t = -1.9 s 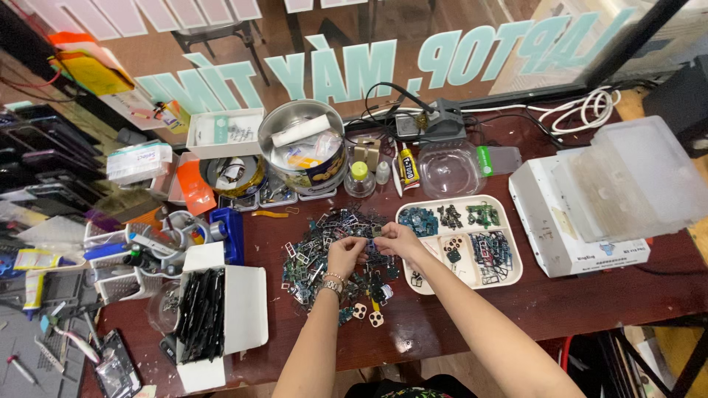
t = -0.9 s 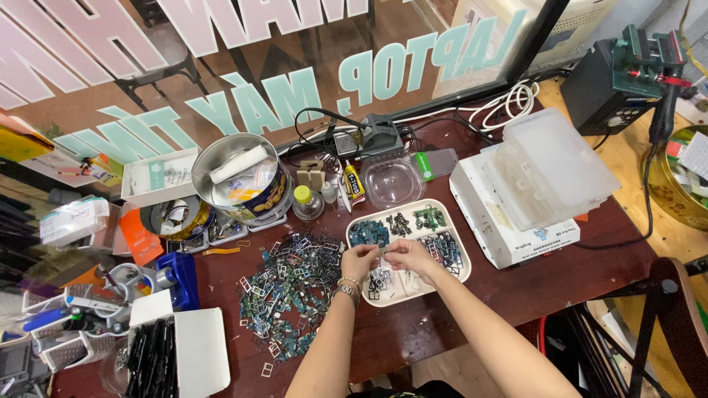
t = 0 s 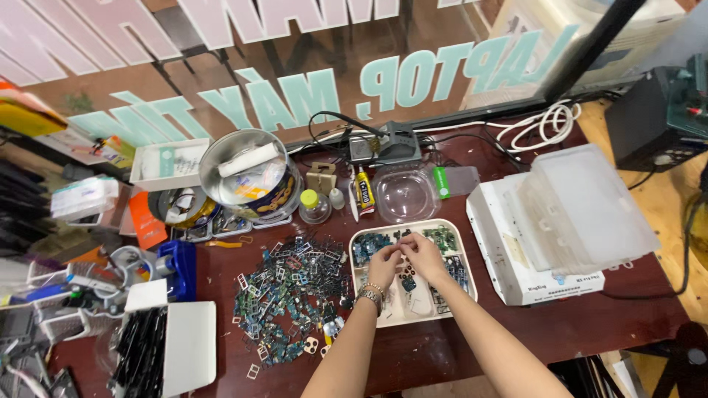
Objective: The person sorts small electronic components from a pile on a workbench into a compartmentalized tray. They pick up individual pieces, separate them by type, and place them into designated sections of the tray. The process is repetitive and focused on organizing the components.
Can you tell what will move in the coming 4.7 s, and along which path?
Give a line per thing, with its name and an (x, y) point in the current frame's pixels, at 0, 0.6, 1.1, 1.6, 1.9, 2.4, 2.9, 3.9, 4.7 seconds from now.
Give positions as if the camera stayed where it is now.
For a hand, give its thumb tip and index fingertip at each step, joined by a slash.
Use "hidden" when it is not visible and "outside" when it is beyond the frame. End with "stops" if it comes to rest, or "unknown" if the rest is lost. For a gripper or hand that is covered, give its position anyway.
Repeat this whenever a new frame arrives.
thin dark phone component: hidden hidden hidden hidden (320, 276) (319, 269) (351, 268) (435, 271) hidden
left hand: (398, 252)/(401, 246) (284, 281)/(286, 277) (277, 290)/(275, 289) (277, 298)/(272, 294) (281, 298)/(276, 292) (303, 273)/(304, 266) (343, 269)/(341, 266) (419, 272)/(416, 268) (429, 257)/(429, 243)
right hand: (403, 246)/(402, 241) (325, 283)/(323, 273) (314, 289)/(321, 279) (322, 281)/(327, 276) (322, 277)/(323, 272) (329, 269)/(330, 265) (363, 271)/(365, 269) (438, 276)/(439, 270) (444, 245)/(447, 236)

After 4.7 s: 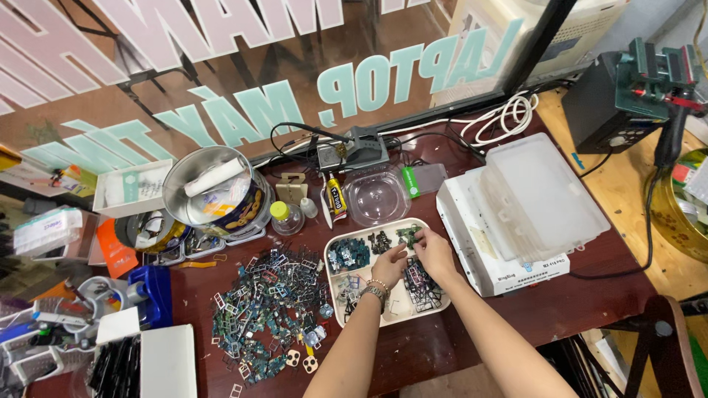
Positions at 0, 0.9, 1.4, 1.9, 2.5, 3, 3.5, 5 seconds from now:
small green circuit piece: hidden hidden hidden hidden (300, 278) (339, 279) (415, 237) hidden
left hand: (404, 259)/(404, 245) (261, 292)/(262, 290) (251, 315)/(250, 313) (264, 310)/(257, 310) (297, 280)/(294, 277) (341, 285)/(339, 278) (397, 261)/(400, 250) (282, 287)/(279, 282)
right hand: (417, 246)/(418, 237) (306, 281)/(305, 275) (301, 277)/(300, 269) (295, 277)/(295, 274) (305, 276)/(304, 275) (342, 280)/(340, 278) (418, 238)/(419, 235) (309, 284)/(308, 275)

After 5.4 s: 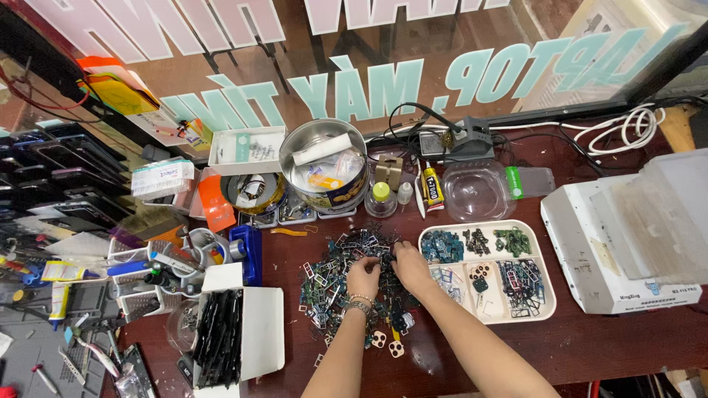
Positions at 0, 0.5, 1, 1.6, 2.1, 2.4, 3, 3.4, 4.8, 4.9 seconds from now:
dark SIM card tray: hidden (393, 255) (392, 258) (417, 255) (513, 281) hidden hidden hidden hidden hidden
left hand: (378, 266)/(377, 260) (383, 263)/(376, 261) (380, 257)/(377, 260) (417, 262)/(415, 256) (498, 281)/(496, 277) (487, 274)/(486, 271) (383, 263)/(384, 261) (364, 289)/(360, 286) (400, 282)/(401, 274) (408, 279)/(410, 271)
right hand: (395, 264)/(397, 253) (398, 260)/(400, 255) (394, 263)/(394, 260) (425, 261)/(422, 257) (515, 280)/(513, 282) (518, 277)/(530, 263) (413, 279)/(412, 273) (391, 299)/(390, 291) (418, 277)/(415, 272) (429, 275)/(423, 268)

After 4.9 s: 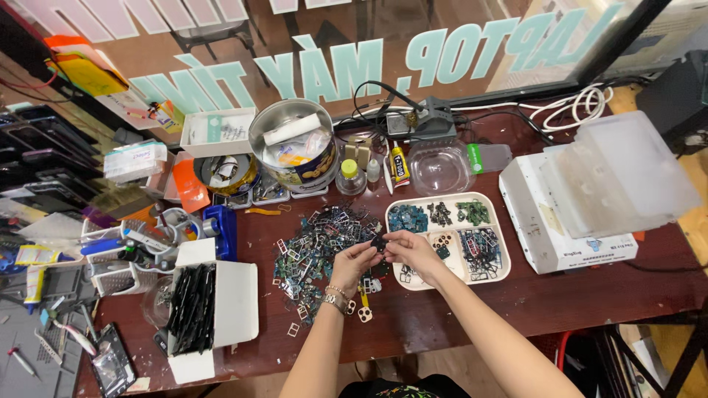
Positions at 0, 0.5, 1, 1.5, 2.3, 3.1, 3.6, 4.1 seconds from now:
black camera lens cover: (378, 242) (417, 237) (450, 243) (447, 242) stops
left hand: (372, 250)/(374, 243) (412, 239)/(416, 236) (432, 243)/(434, 237) (396, 239)/(401, 233) (339, 291)/(338, 289) (358, 278)/(356, 271) (366, 265)/(363, 257) (370, 247)/(370, 236)
right hand: (390, 244)/(385, 239) (435, 237)/(428, 234) (463, 245)/(460, 237) (437, 232)/(435, 226) (372, 277)/(369, 271) (378, 258)/(385, 256) (387, 253)/(393, 249) (383, 242)/(379, 240)

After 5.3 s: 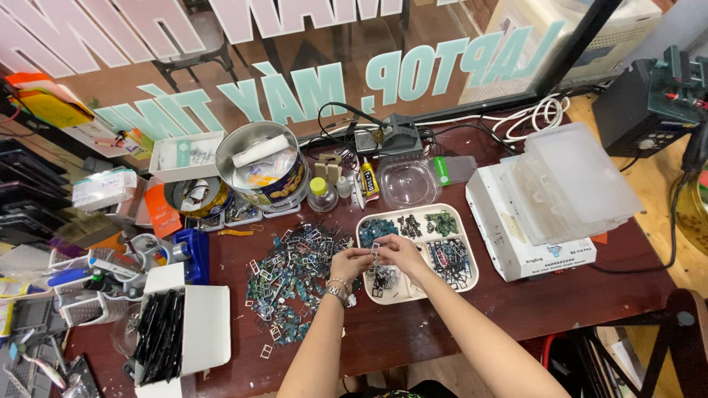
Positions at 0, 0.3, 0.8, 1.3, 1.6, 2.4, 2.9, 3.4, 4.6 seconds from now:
small reddish phone component: hidden hidden hidden hidden hidden (314, 242) (343, 230) (401, 236) hidden
left hand: (370, 256)/(369, 253) (378, 256)/(378, 254) (330, 253)/(335, 253) (299, 262)/(300, 261) (297, 255)/(296, 255) (309, 243)/(308, 242) (335, 233)/(335, 231) (398, 238)/(397, 235) (319, 250)/(321, 249)
right hand: (380, 247)/(376, 243) (391, 246)/(387, 243) (365, 253)/(363, 246) (324, 254)/(325, 240) (321, 253)/(325, 238) (319, 244)/(323, 241) (346, 228)/(345, 228) (403, 239)/(402, 238) (347, 247)/(346, 242)

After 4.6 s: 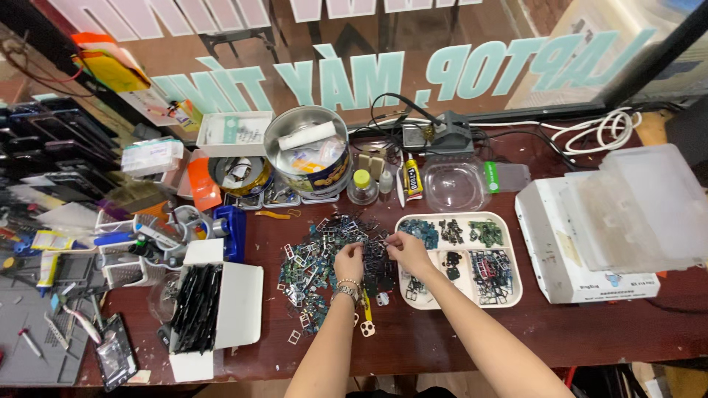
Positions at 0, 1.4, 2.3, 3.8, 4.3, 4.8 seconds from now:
small metal frame piece: hidden (342, 241) (396, 239) (449, 246) hidden hidden
left hand: (359, 246)/(361, 245) (333, 236)/(337, 234) (393, 247)/(393, 237) (445, 256)/(447, 246) (330, 257)/(330, 255) (315, 253)/(314, 251)
right hand: (389, 247)/(389, 241) (348, 238)/(348, 237) (404, 243)/(400, 239) (455, 250)/(454, 242) (374, 258)/(373, 250) (337, 241)/(346, 237)

